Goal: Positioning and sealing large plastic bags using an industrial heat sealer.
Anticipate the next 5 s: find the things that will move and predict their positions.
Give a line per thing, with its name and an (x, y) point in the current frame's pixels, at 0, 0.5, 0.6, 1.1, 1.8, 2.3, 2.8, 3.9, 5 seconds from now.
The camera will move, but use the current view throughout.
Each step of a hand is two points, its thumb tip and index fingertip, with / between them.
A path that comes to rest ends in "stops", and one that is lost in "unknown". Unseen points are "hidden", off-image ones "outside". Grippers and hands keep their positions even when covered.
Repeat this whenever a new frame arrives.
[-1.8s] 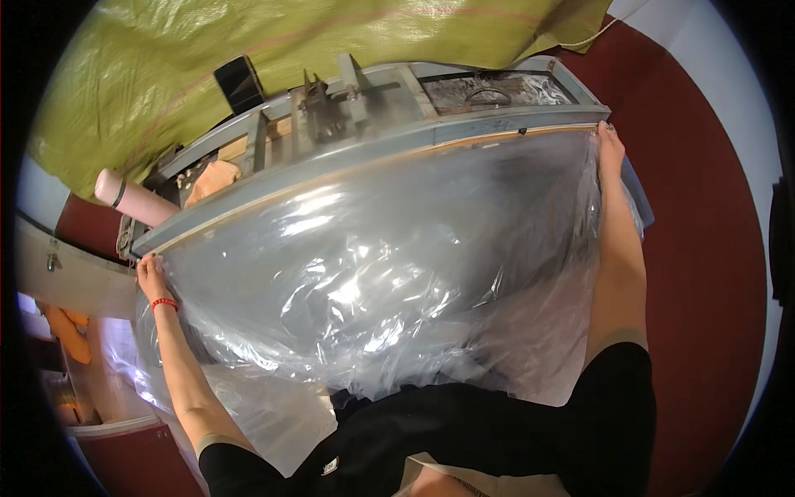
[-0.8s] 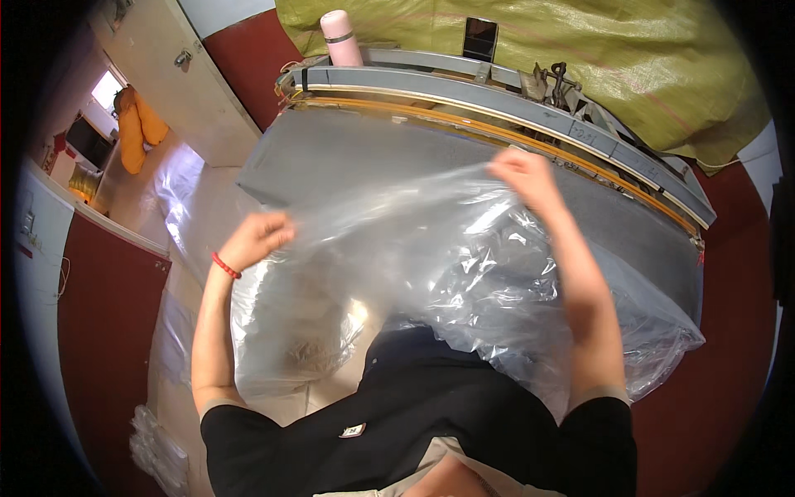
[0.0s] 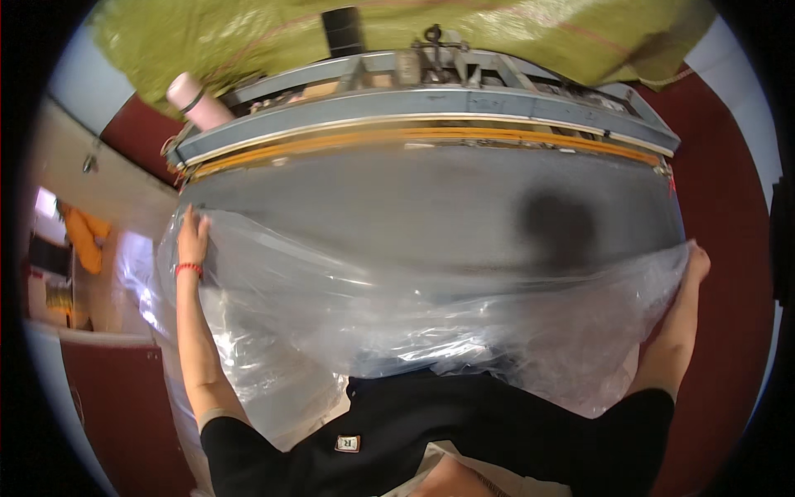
large clear plastic bag: (429, 317) (488, 287) (499, 287) (499, 275) (439, 304) (437, 303) (437, 293) (451, 246) (438, 323)
left hand: (203, 219)/(193, 208) (190, 191)/(182, 178) (235, 169)/(233, 160) (593, 343)/(601, 318) (376, 277)/(376, 277) (379, 257)/(374, 229) (366, 206)/(358, 188) (229, 162)/(226, 167) (348, 214)/(341, 211)
right hand: (694, 240)/(692, 248) (688, 239)/(686, 243) (683, 231)/(682, 234) (683, 234)/(682, 238) (684, 232)/(686, 237) (683, 229)/(686, 236) (693, 236)/(691, 240) (637, 153)/(639, 156) (507, 193)/(500, 159)

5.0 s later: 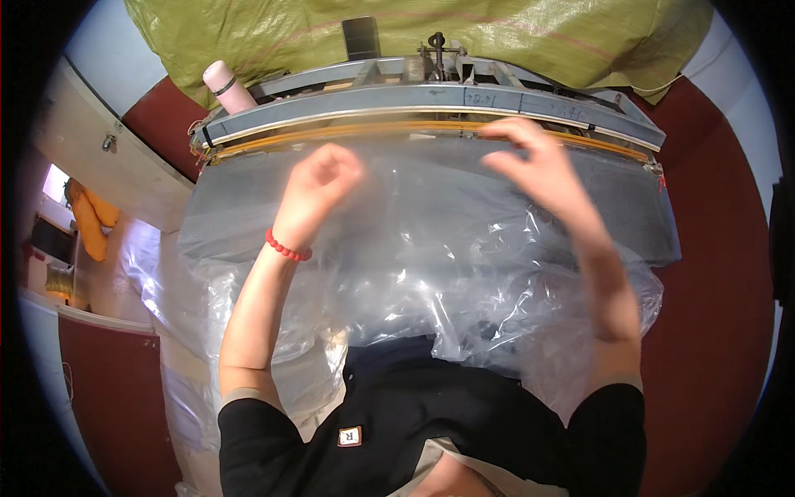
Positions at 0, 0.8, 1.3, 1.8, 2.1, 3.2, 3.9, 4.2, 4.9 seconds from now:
large clear plastic bag: (435, 273) (384, 280) (326, 267) (377, 264) (460, 259) (364, 264) (343, 266) (395, 250) (406, 259)
left hand: (362, 172)/(356, 170) (336, 214)/(338, 206) (106, 218)/(99, 215) (197, 215)/(186, 210) (249, 151)/(256, 149) (154, 367)/(122, 288) (123, 207)/(120, 210) (291, 211)/(288, 186) (301, 177)/(298, 167)
right hand: (494, 161)/(488, 134) (417, 150)/(413, 149) (665, 201)/(662, 202) (675, 223)/(678, 222) (668, 214)/(670, 219) (670, 211)/(671, 217) (669, 212)/(672, 219) (672, 215)/(674, 224) (692, 229)/(687, 230)

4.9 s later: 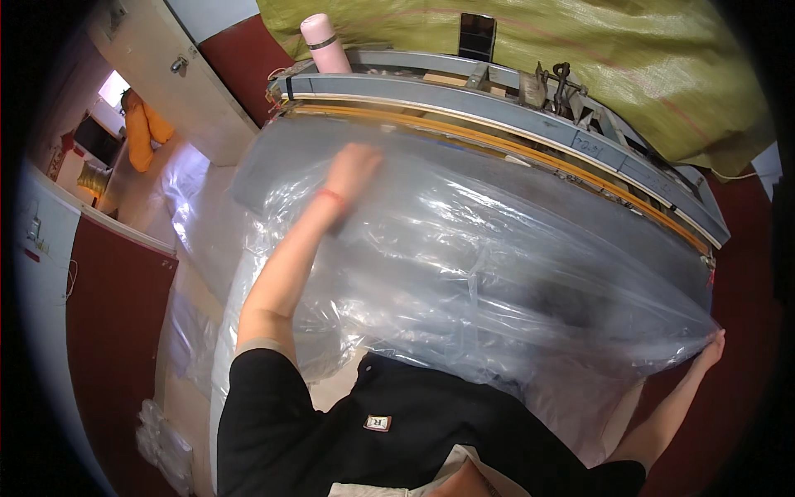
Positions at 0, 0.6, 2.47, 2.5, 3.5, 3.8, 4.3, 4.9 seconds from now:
large clear plastic bag: (460, 273) (461, 248) (448, 279) (447, 280) (478, 299) (480, 303) (480, 301) (495, 286)
left hand: (380, 159)/(379, 148) (337, 109)/(339, 113) (333, 150)/(334, 147) (332, 150)/(333, 146) (386, 272)/(386, 259) (388, 261)/(378, 246) (370, 231)/(368, 234) (419, 143)/(412, 140)
right hand: (721, 330)/(716, 328) (733, 280)/(729, 281) (518, 194)/(529, 162) (491, 194)/(500, 164) (656, 277)/(655, 285) (655, 278)/(654, 285) (655, 278)/(655, 285) (656, 299)/(656, 303)

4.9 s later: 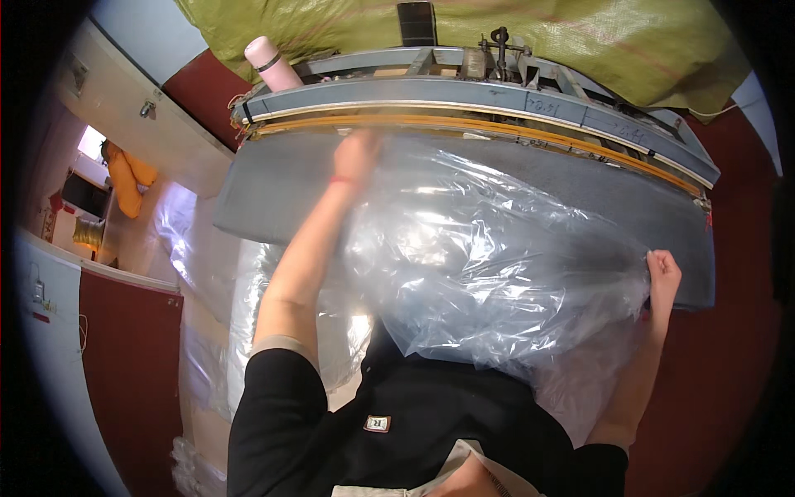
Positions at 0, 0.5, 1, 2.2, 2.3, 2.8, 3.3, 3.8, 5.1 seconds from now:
large clear plastic bag: (478, 267) (493, 265) (483, 240) (469, 286) (463, 300) (436, 272) (412, 252) (472, 279) (503, 301)
left hand: (381, 140)/(374, 138) (389, 135)/(386, 138) (346, 117)/(346, 125) (395, 188)/(383, 167) (401, 198)/(387, 169) (247, 239)/(252, 235) (286, 182)/(268, 163) (263, 137)/(255, 127) (534, 321)/(533, 315)
right hand: (652, 254)/(653, 259) (673, 229)/(670, 232) (630, 157)/(634, 166) (510, 162)/(514, 139) (418, 183)/(416, 172) (648, 180)/(643, 180) (709, 254)/(706, 257) (700, 244)/(701, 260) (701, 248)/(702, 256)

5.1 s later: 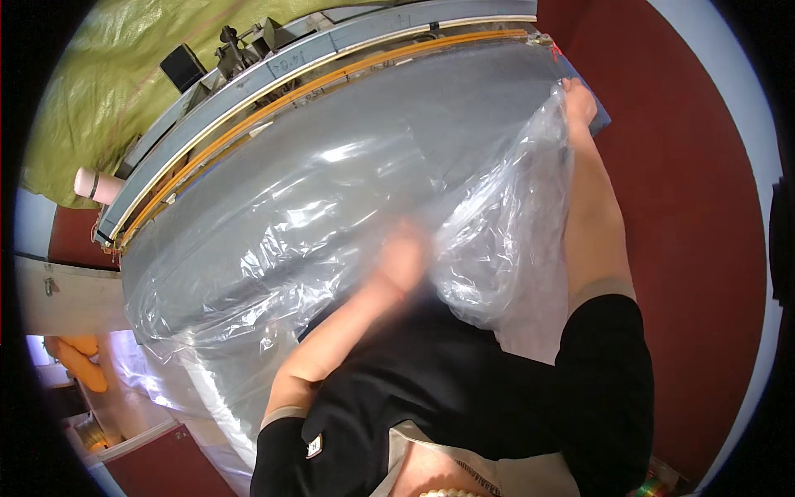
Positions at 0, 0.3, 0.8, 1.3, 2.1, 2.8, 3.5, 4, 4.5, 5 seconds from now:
large clear plastic bag: (385, 248) (379, 252) (303, 285) (293, 265) (326, 255) (333, 238) (330, 193) (320, 227) (287, 254) (326, 263)
left hand: (425, 248)/(419, 243) (374, 309)/(365, 286) (142, 365)/(141, 360) (173, 310)/(156, 296) (190, 240)/(187, 246) (144, 223)/(145, 221) (146, 219)/(147, 222) (150, 219)/(149, 219) (165, 286)/(157, 285) (204, 299)/(175, 274)
right hand: (565, 81)/(572, 88) (566, 81)/(571, 86) (571, 83)/(578, 89) (573, 83)/(580, 89) (588, 86)/(590, 91) (608, 68)/(597, 71) (525, 39)/(530, 42) (463, 3)/outside (348, 109)/(358, 105) (524, 86)/(536, 92)

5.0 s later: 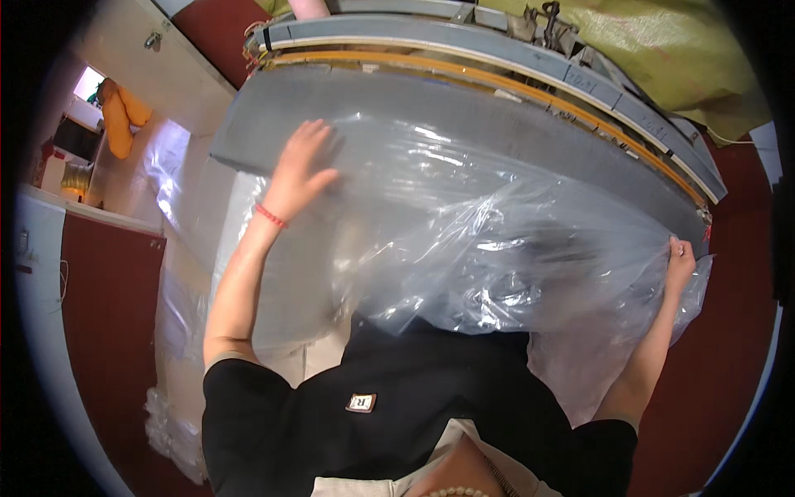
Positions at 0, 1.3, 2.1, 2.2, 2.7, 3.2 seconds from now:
large clear plastic bag: (472, 242) (461, 223) (483, 230) (482, 217) (503, 191) (509, 192)
left hand: (334, 178)/(328, 133) (347, 142)/(348, 113) (351, 106)/(345, 110) (329, 90)/(329, 94) (334, 55)/(334, 62) (332, 59)/(329, 63)
right hand: (676, 238)/(678, 247) (677, 239)/(679, 248) (685, 240)/(684, 247) (683, 221)/(681, 225) (672, 175)/(672, 183) (687, 181)/(686, 184)

